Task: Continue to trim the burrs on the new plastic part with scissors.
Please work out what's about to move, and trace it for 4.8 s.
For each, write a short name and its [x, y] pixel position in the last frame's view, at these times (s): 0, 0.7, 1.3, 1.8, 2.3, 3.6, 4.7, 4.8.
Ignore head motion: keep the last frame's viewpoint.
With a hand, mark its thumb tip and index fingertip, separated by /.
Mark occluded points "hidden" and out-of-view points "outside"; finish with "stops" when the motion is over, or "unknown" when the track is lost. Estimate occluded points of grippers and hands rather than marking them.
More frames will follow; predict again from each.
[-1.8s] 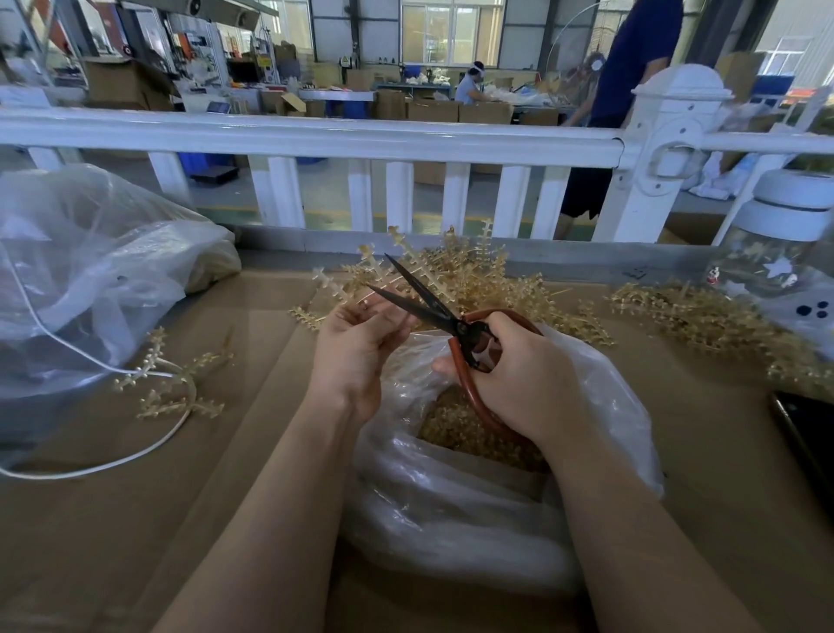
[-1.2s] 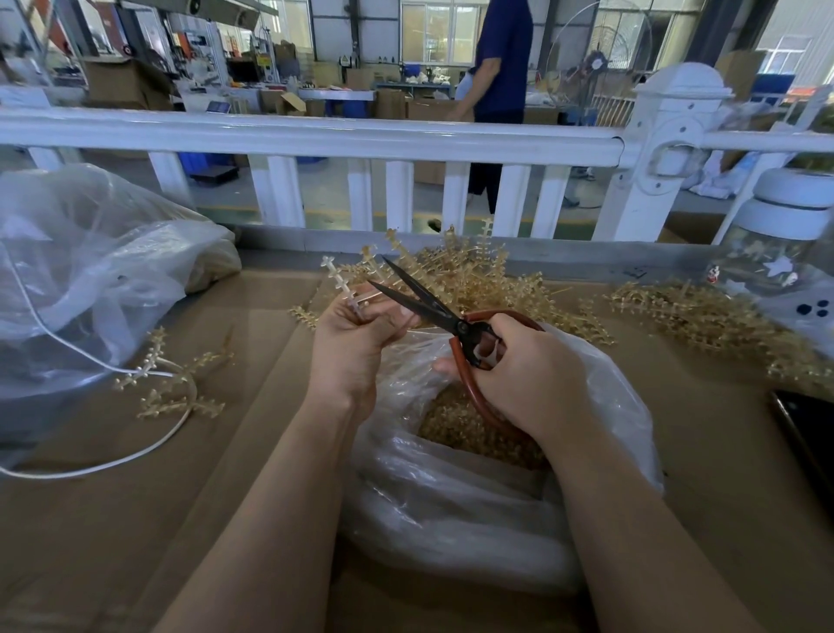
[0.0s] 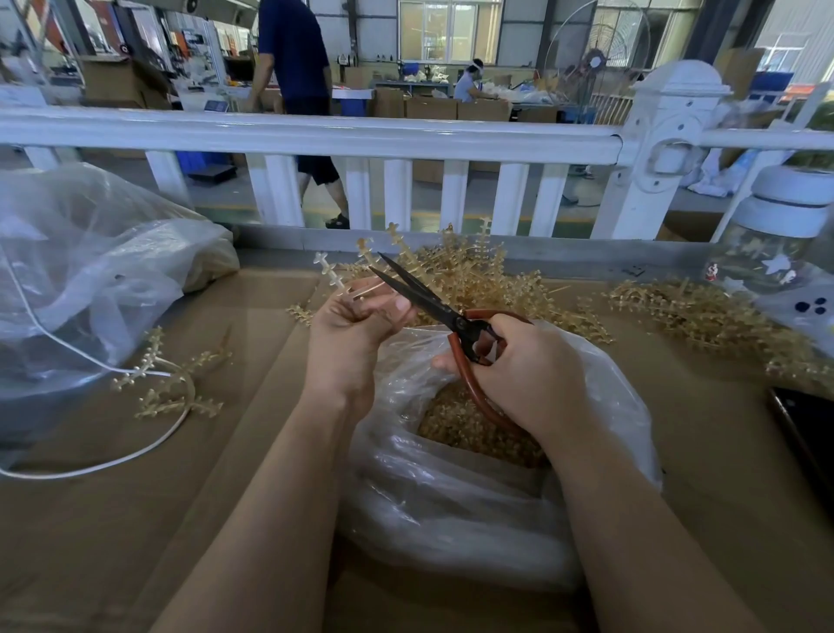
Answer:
red-handled scissors: [460, 324] [472, 303] [456, 324] [460, 321] [457, 321] [454, 330] [459, 322] [458, 322]
gold plastic sprig: [357, 287] [413, 313] [401, 306] [392, 299] [386, 299] [386, 293] [402, 312] [401, 313]
left hand: [405, 308]/[396, 286] [446, 334]/[445, 320] [407, 303]/[410, 300] [412, 308]/[413, 309] [411, 306]/[405, 309] [393, 305]/[399, 311] [409, 306]/[407, 313] [410, 308]/[405, 312]
right hand: [433, 353]/[464, 338] [442, 331]/[451, 339] [429, 350]/[454, 340] [433, 347]/[476, 342] [431, 348]/[477, 346] [431, 349]/[460, 368] [435, 343]/[469, 336] [437, 341]/[468, 337]

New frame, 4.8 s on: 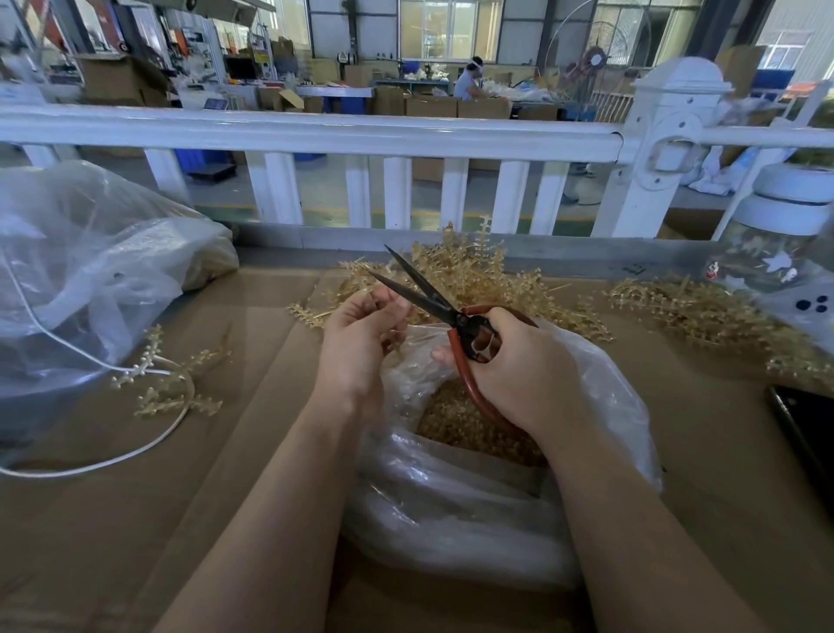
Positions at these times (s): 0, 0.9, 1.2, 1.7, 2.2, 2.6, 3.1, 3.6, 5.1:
red-handled scissors: [459, 320] [460, 323] [458, 321] [456, 332] [494, 291] [503, 286] [501, 287] [503, 287] [458, 321]
gold plastic sprig: [401, 311] [401, 306] [402, 307] [389, 306] [427, 322] [440, 318] [439, 315] [441, 317] [409, 322]
left hand: [410, 306]/[405, 310] [406, 309]/[400, 303] [408, 308]/[403, 303] [388, 307]/[390, 306] [439, 324]/[435, 318] [420, 302]/[421, 301] [415, 294]/[421, 296] [426, 308]/[422, 290] [401, 294]/[411, 294]
right hand: [437, 340]/[468, 335] [429, 346]/[466, 339] [429, 343]/[467, 340] [429, 348]/[459, 339] [462, 315]/[468, 340] [470, 312]/[474, 336] [469, 310]/[475, 338] [470, 308]/[476, 338] [430, 341]/[475, 347]

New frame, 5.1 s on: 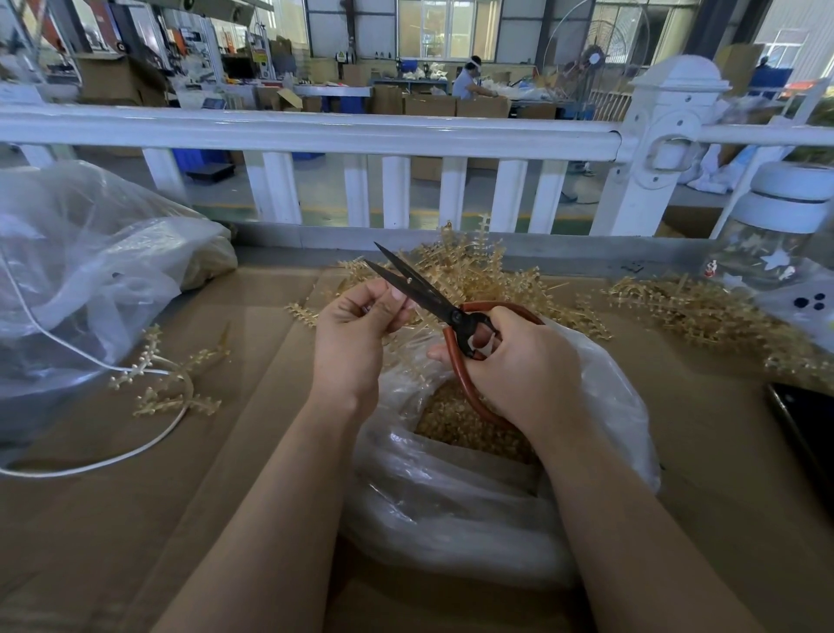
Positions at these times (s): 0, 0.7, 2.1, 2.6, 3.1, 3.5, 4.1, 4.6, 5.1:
red-handled scissors: [457, 320] [460, 319] [523, 278] [516, 283] [491, 297] [482, 299] [467, 318] [490, 295] [508, 283]
gold plastic sprig: [408, 321] [409, 321] [424, 300] [327, 270] [213, 337] [214, 363] stops
gold plastic sprig: hidden hidden hidden hidden hidden hidden [346, 323] [378, 292] [368, 283]
left hand: [400, 292]/[410, 293] [398, 292]/[407, 297] [390, 290]/[394, 292] [279, 285]/[286, 281] [200, 333]/[171, 330] [324, 317]/[322, 290] [358, 336]/[334, 327] [342, 290]/[325, 290] [351, 279]/[326, 266]
right hand: [429, 340]/[474, 345] [430, 343]/[471, 344] [487, 297]/[483, 321] [484, 301]/[490, 332] [467, 315]/[478, 335] [469, 317]/[477, 324] [455, 327]/[478, 336] [466, 312]/[480, 336] [475, 302]/[478, 330]

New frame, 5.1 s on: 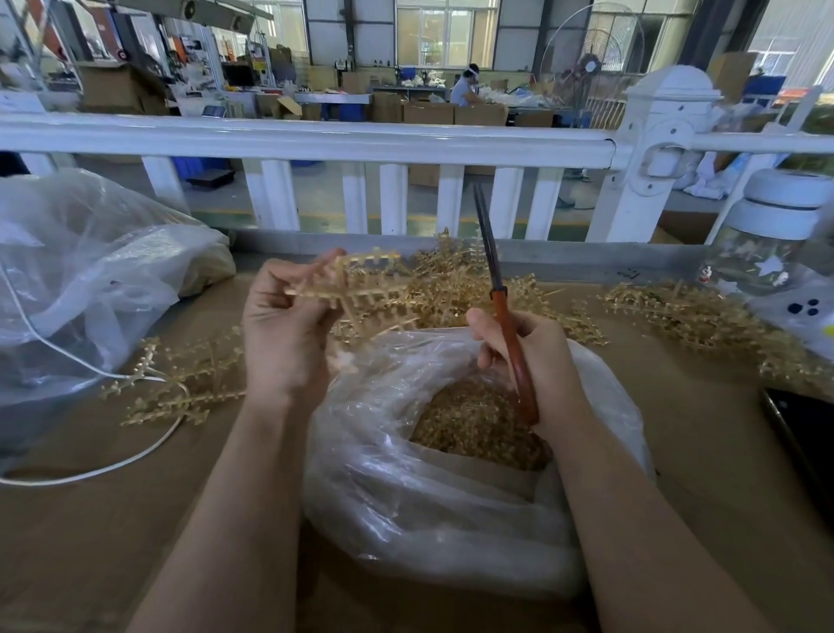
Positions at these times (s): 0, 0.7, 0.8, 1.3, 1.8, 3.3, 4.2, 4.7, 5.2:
red-handled scissors: [499, 292] [487, 295] [489, 294] [497, 293] [524, 283] [455, 328] stops
gold plastic sprig: [361, 292] [405, 319] [408, 320] [419, 325] [438, 320] [401, 311] [401, 310] [391, 300] [385, 295]
left hand: [344, 288]/[319, 276] [389, 295]/[368, 290] [387, 297]/[368, 290] [396, 307]/[378, 301] [423, 347]/[436, 338] [405, 313]/[419, 316] [401, 308]/[414, 314] [396, 306]/[410, 307] [406, 307]/[419, 304]
right hand: [467, 311]/[470, 338] [457, 315]/[460, 340] [459, 314]/[462, 339] [461, 321]/[455, 344] [472, 310]/[471, 319] [427, 359]/[455, 335] [430, 353]/[468, 344] [428, 349]/[476, 342] [430, 352]/[468, 342]

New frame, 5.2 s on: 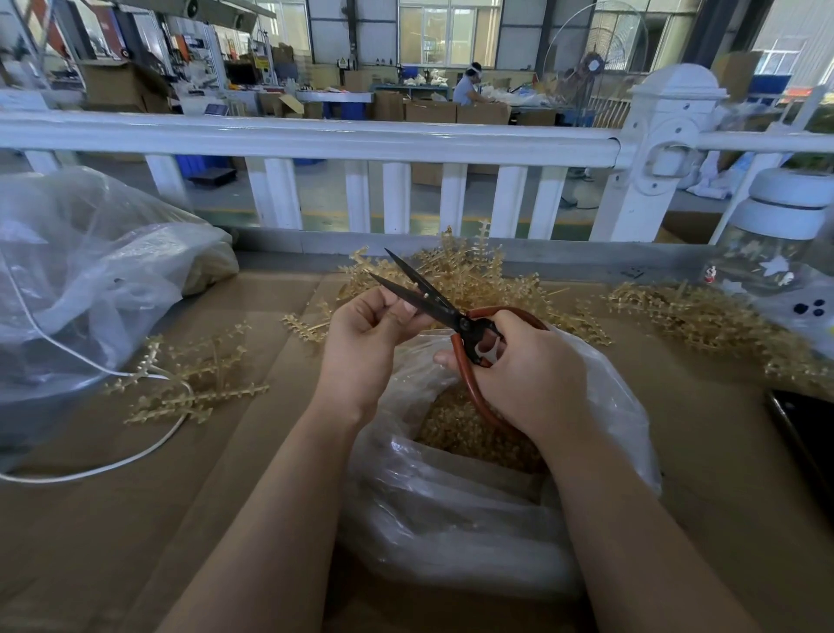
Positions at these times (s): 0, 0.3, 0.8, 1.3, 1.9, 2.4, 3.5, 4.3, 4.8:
red-handled scissors: [463, 325] [462, 325] [465, 322] [465, 322] [471, 306] [480, 302] [462, 326] stops
gold plastic sprig: [391, 292] [390, 291] [404, 295] [405, 294] [440, 317] [451, 323] [409, 316] [408, 311] [408, 305]
left hand: [412, 304]/[425, 302] [407, 303]/[423, 304] [413, 312]/[424, 309] [415, 310]/[429, 308] [443, 331]/[449, 335] [452, 338]/[453, 334] [405, 309]/[418, 305] [412, 306]/[419, 310] [419, 306]/[424, 315]
right hand: [436, 350]/[473, 340] [435, 352]/[474, 347] [437, 349]/[478, 343] [438, 350]/[478, 346] [440, 329]/[461, 343] [453, 331]/[456, 336] [433, 351]/[473, 341] [436, 347]/[473, 339] [435, 345]/[478, 347]

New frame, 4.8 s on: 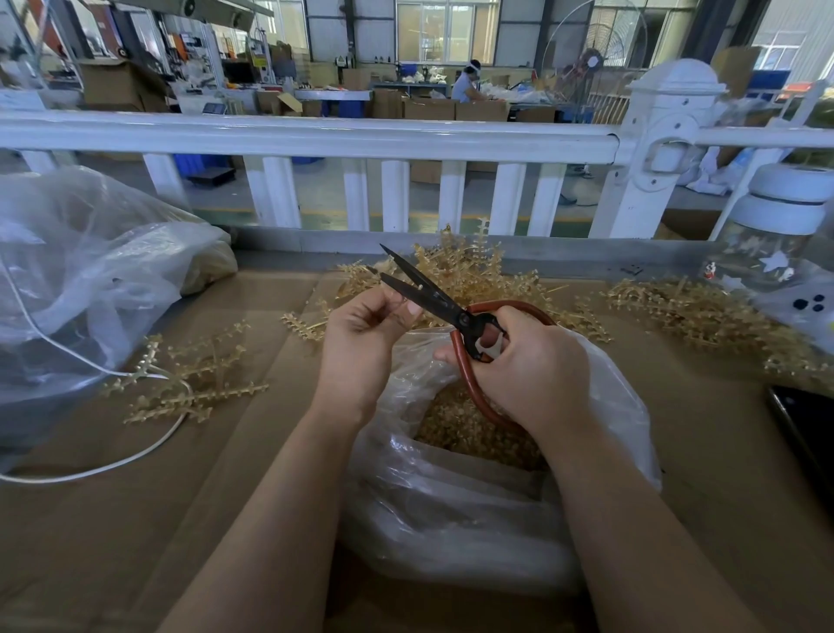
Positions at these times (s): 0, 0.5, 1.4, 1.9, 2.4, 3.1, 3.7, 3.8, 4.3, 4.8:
red-handled scissors: [464, 321] [462, 319] [473, 300] [463, 315] [460, 323] stops
gold plastic sprig: [407, 303] [402, 297] [442, 322] [420, 324] [414, 328] stops
left hand: [418, 304]/[423, 312] [401, 299]/[403, 308] [442, 314]/[438, 321] [414, 306]/[411, 311] [403, 322]/[414, 307] [405, 316]/[406, 299] [402, 308]/[411, 308] stops
right hand: [434, 343]/[477, 345] [435, 340]/[471, 344] [450, 332]/[457, 338] [431, 343]/[461, 333] [431, 344]/[470, 336] [432, 346]/[470, 345] [434, 347]/[468, 337] [430, 347]/[467, 338] [431, 347]/[471, 337] [432, 344]/[473, 346]

